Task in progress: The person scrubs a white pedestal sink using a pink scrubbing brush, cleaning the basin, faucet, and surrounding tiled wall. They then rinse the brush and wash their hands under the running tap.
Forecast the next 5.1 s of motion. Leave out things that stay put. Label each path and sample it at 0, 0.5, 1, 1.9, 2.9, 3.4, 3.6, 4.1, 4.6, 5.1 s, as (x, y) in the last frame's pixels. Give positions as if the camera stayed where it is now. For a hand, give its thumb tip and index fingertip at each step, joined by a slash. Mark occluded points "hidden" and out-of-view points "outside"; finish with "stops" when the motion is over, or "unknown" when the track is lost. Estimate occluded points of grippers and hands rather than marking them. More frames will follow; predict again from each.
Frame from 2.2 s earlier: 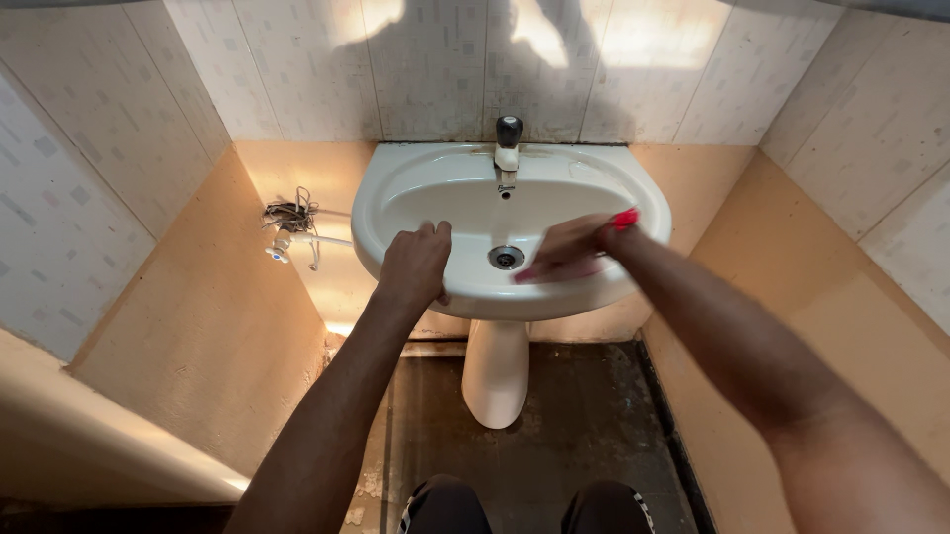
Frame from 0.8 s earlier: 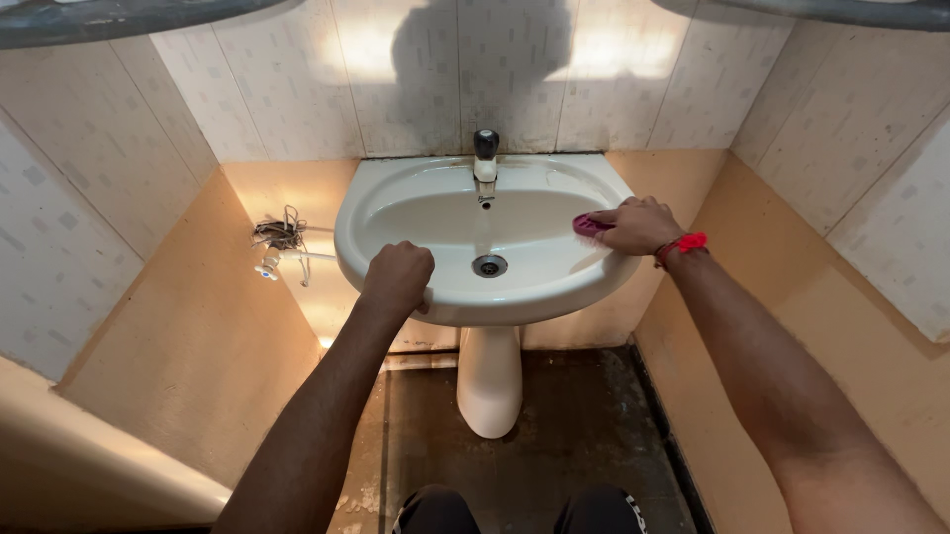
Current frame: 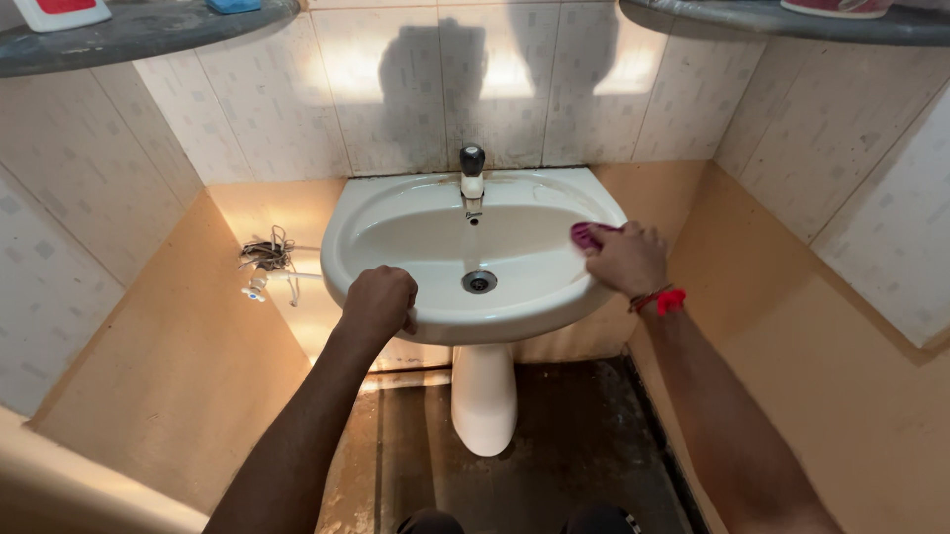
pink scrubbing brush: (597, 237) (560, 183) (505, 175) (529, 289) (451, 294) (484, 297) (465, 296) (461, 297) (588, 232) (574, 254)
right hand: (591, 253)/(592, 230) (550, 199)/(554, 177) (496, 193)/(501, 168) (506, 290)/(509, 288) (427, 292)/(454, 300) (457, 299)/(482, 306) (447, 299)/(470, 305) (450, 290)/(463, 300) (586, 238)/(593, 226) (590, 260)/(586, 250)

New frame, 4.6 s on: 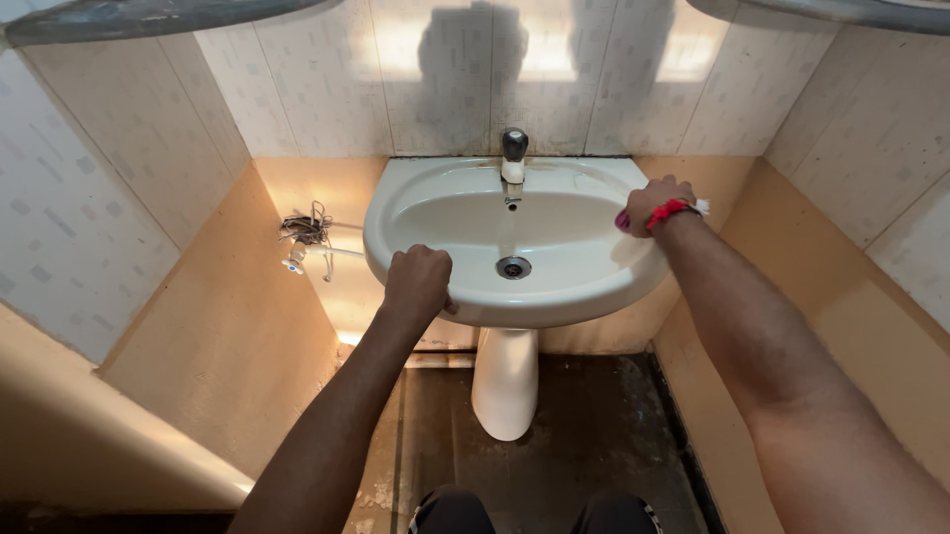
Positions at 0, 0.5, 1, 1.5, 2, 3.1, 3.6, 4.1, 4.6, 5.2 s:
pink scrubbing brush: (635, 221) (618, 243) (586, 269) (514, 277) (454, 260) (470, 261) (455, 248) (476, 266) (568, 237) (580, 239)
left hand: (449, 310)/(435, 288) (450, 307)/(438, 287) (454, 308)/(438, 286) (461, 303)/(446, 287) (450, 291)/(448, 290) (446, 280)/(446, 264) (453, 276)/(447, 266) (451, 281)/(447, 280) (472, 242)/(458, 238) (488, 221)/(485, 198)
right hand: (633, 227)/(641, 215) (635, 250)/(631, 239) (568, 287)/(573, 275) (501, 278)/(503, 274) (452, 262)/(443, 246) (491, 269)/(486, 262) (476, 266)/(468, 243) (481, 281)/(481, 267) (581, 255)/(586, 241) (577, 258)/(581, 239)

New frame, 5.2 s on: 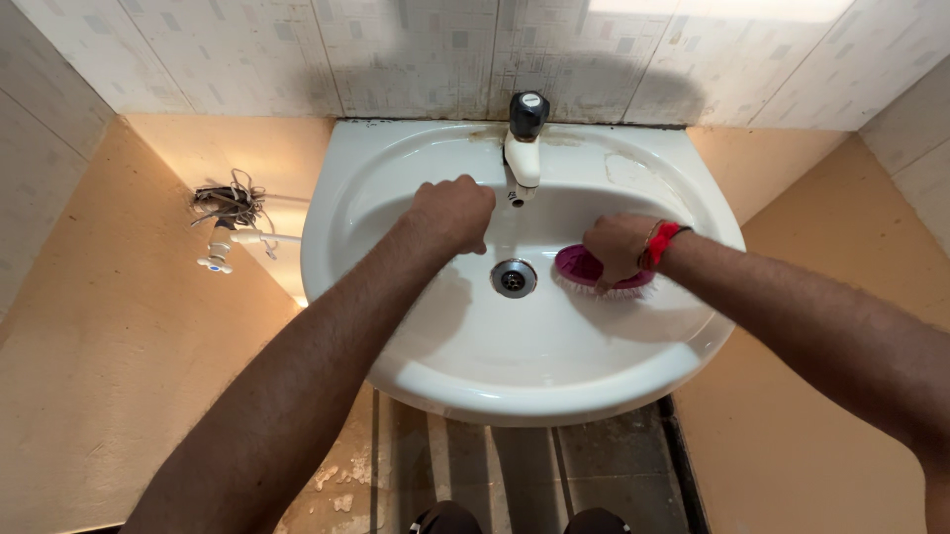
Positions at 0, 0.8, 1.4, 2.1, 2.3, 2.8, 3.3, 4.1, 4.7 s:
pink scrubbing brush: (603, 270) (506, 231) (613, 245) (639, 251) (580, 342) (714, 304) (531, 381) (666, 351) (627, 362)
left hand: (479, 255)/(474, 216) (502, 142)/(486, 133) (520, 123)/(499, 105) (457, 285)/(428, 246) (417, 368)/(389, 319) (439, 416)/(417, 381) (418, 421)/(404, 364) (434, 404)/(398, 384) (422, 408)/(400, 374)
right hand: (598, 299)/(603, 267) (520, 241)/(500, 226) (641, 239)/(604, 229) (672, 268)/(664, 250) (576, 366)/(593, 341) (657, 345)/(726, 322) (511, 394)/(534, 366) (643, 381)/(671, 348) (604, 383)/(647, 380)

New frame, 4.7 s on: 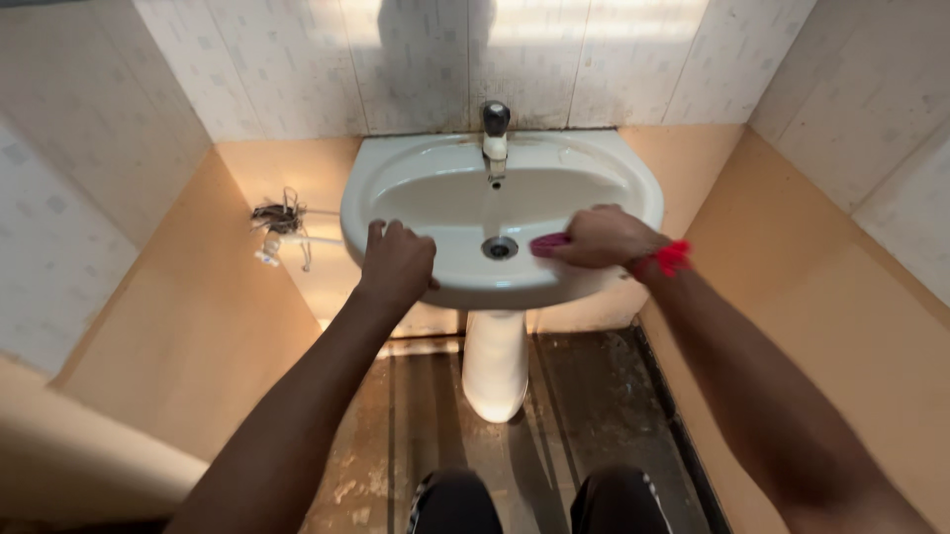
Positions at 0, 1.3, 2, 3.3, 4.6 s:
pink scrubbing brush: (561, 245) (547, 199) (540, 245) (499, 240) (531, 246)
black tap knob: (496, 117) hidden (492, 129) (497, 140) (497, 140)
left hand: (433, 288)/(419, 264) (502, 119)/(503, 123) (500, 118)/(482, 144) (461, 209)/(462, 215) (496, 247)/(501, 243)
right hand: (545, 254)/(578, 262) (557, 172)/(557, 174) (545, 227)/(548, 227) (511, 211)/(490, 232) (539, 211)/(532, 226)

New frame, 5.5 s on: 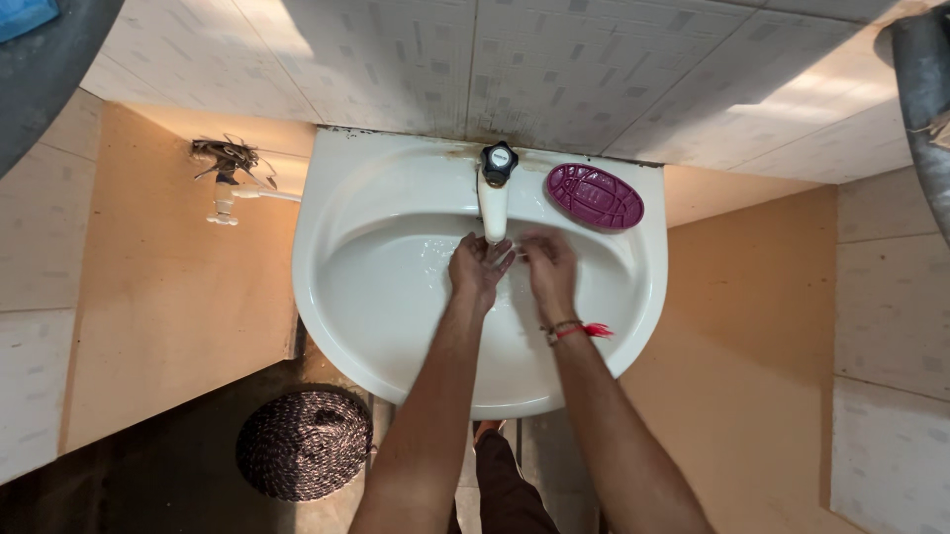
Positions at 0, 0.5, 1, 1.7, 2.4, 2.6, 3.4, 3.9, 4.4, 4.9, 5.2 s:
left hand: (475, 238)/(492, 242) (460, 228)/(477, 230) (349, 176)/(365, 168) (478, 224)/(497, 226) (347, 135)/(367, 125) (386, 200)/(405, 202) (479, 231)/(498, 229) (366, 235)/(381, 226) (421, 285)/(442, 279) (477, 233)/(496, 234) (414, 266)/(432, 258)
right hand: (527, 240)/(524, 232) (499, 226)/(481, 231) (403, 166)/(393, 160) (509, 230)/(496, 224) (406, 122)/(392, 109) (452, 195)/(445, 189) (513, 230)/(498, 234) (403, 219)/(386, 227) (454, 270)/(447, 275) (505, 234)/(495, 238) (437, 255)/(428, 262)

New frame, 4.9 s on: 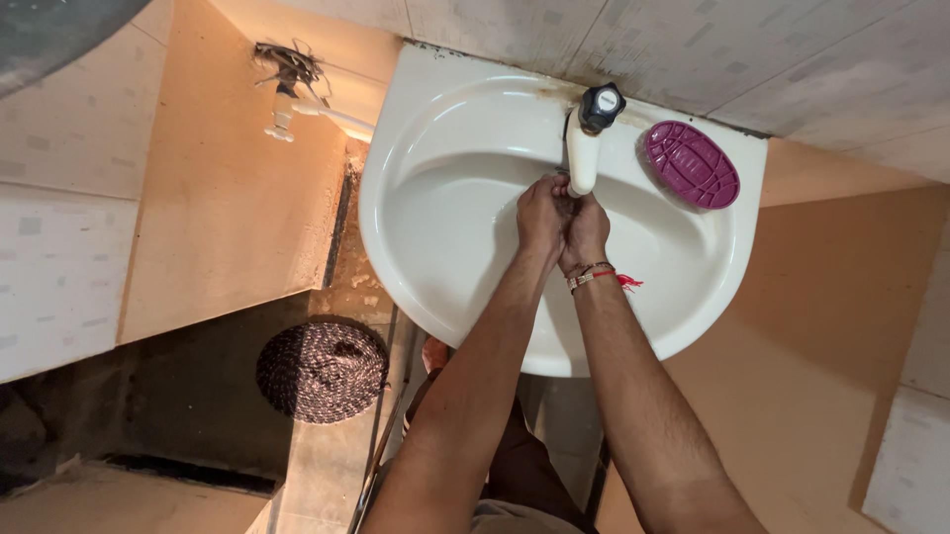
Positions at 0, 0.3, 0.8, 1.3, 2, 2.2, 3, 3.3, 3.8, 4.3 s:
left hand: (547, 179)/(567, 182) (480, 205)/(500, 199) (505, 316)/(517, 304) (533, 171)/(552, 175) (489, 289)/(500, 279) (503, 251)/(523, 250) (528, 187)/(546, 186) (657, 169)/(676, 174) (515, 191)/(534, 203) (508, 183)/(528, 180)
right hand: (577, 184)/(566, 187) (507, 197)/(497, 202) (517, 307)/(509, 297) (571, 182)/(556, 179) (528, 314)/(539, 340) (640, 293)/(644, 297) (566, 192)/(548, 196) (690, 185)/(678, 180) (620, 193)/(606, 194) (551, 181)/(529, 184)

